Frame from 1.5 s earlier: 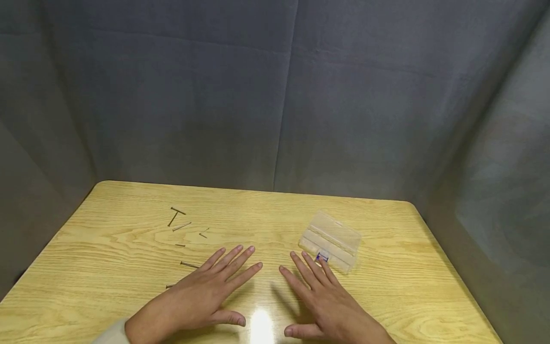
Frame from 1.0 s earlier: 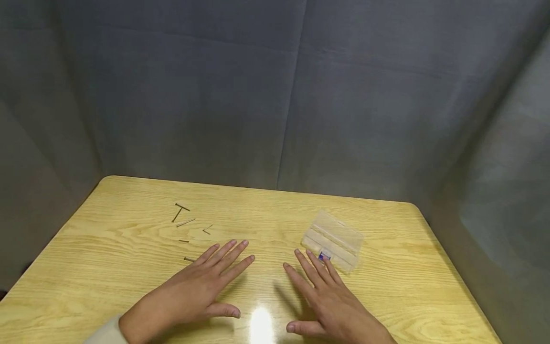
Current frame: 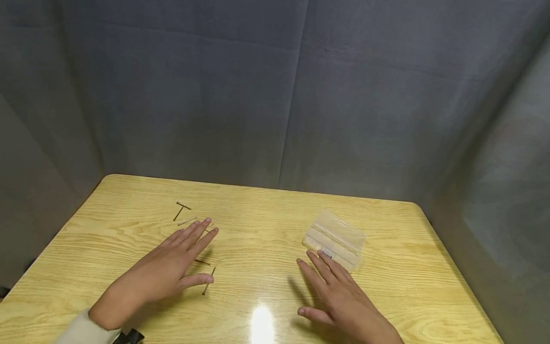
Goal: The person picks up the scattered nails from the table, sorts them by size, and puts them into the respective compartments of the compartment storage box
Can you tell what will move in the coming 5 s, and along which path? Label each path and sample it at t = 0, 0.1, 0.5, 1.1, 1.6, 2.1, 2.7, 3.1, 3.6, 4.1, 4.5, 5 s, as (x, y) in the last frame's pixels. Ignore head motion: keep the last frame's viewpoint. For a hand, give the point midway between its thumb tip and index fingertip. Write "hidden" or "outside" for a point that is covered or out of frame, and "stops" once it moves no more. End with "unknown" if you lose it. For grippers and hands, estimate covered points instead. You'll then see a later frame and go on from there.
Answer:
long steel nail: (183, 277) (183, 277) (183, 277) (183, 277) (183, 277) (183, 277) (183, 277) (188, 276) (185, 278) (189, 275) (200, 270) (215, 266)
left hand: (220, 249) (217, 248) (208, 246) (191, 268) (183, 278) (184, 280) (185, 278) (185, 275) (178, 277) (183, 276) (190, 271) (206, 267)
right hand: (298, 280) (300, 279) (313, 269) (340, 256) (350, 249) stops

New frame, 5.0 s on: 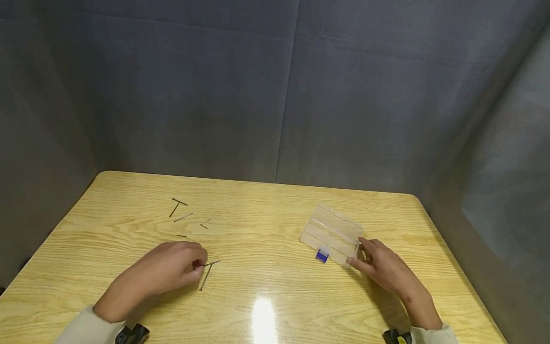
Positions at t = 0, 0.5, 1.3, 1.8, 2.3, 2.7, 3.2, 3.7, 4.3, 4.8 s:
long steel nail: (208, 264) (224, 259) (258, 254) (278, 248) (292, 244) (301, 240) (312, 231) (324, 230) stops
left hand: (203, 263) (221, 257) (253, 252) (272, 244) (285, 239) (293, 234) (303, 226) (316, 224) (313, 228) (304, 236)

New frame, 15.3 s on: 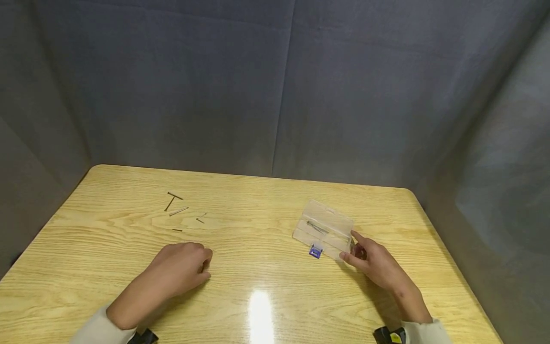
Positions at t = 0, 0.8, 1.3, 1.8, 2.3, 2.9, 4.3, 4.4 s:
long steel nail: hidden (203, 267) (204, 270) (210, 267) (225, 258) (253, 246) (289, 238) (292, 236)
left hand: (211, 266) (201, 268) (200, 268) (208, 264) (223, 256) (253, 244) (284, 232) (284, 231)

